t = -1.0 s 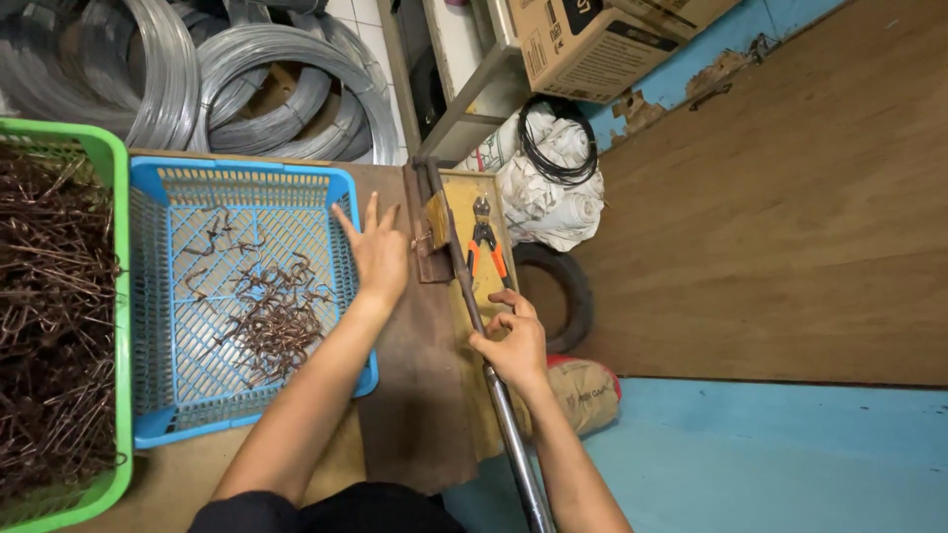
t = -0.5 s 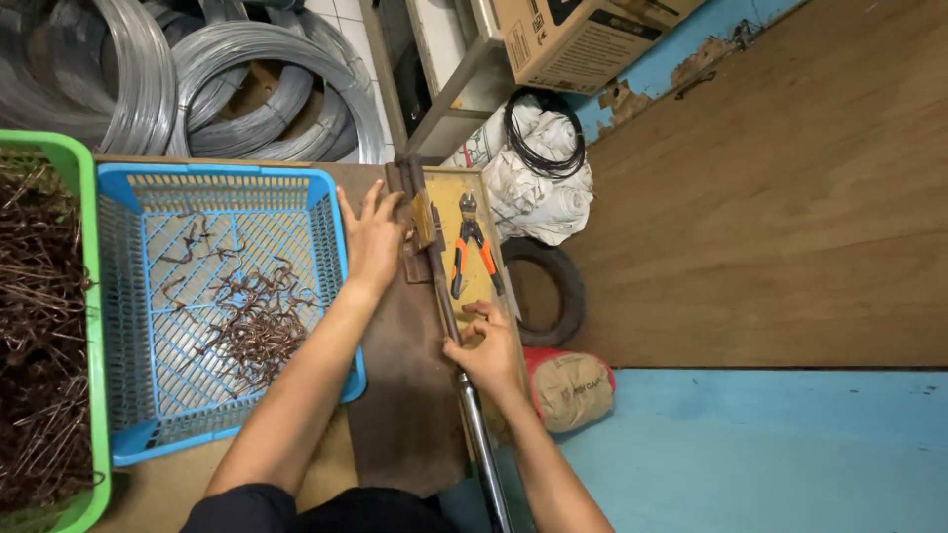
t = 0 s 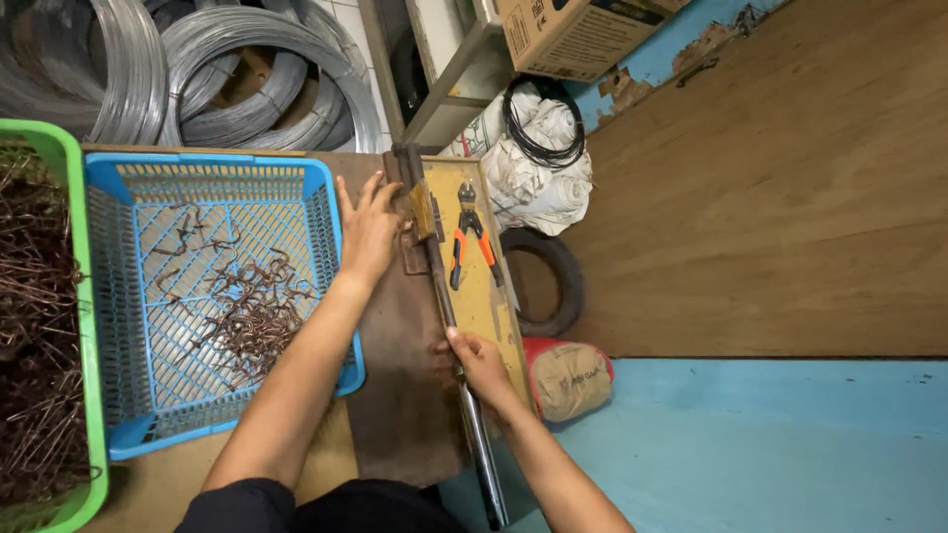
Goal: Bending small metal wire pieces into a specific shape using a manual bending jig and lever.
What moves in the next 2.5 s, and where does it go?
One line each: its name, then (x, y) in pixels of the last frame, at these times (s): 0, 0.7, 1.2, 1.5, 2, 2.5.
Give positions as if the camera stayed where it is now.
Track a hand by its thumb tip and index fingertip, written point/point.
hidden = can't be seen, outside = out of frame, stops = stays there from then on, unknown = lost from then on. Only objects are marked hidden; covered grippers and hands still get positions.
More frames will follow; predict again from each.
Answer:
long metal bending lever: (450, 335) (449, 328) (445, 316) stops
right hand: (439, 334)/(433, 350) (453, 287)/(444, 344) (436, 297)/(426, 348) (438, 294)/(426, 345) (437, 298)/(426, 346) (449, 293)/(446, 343)

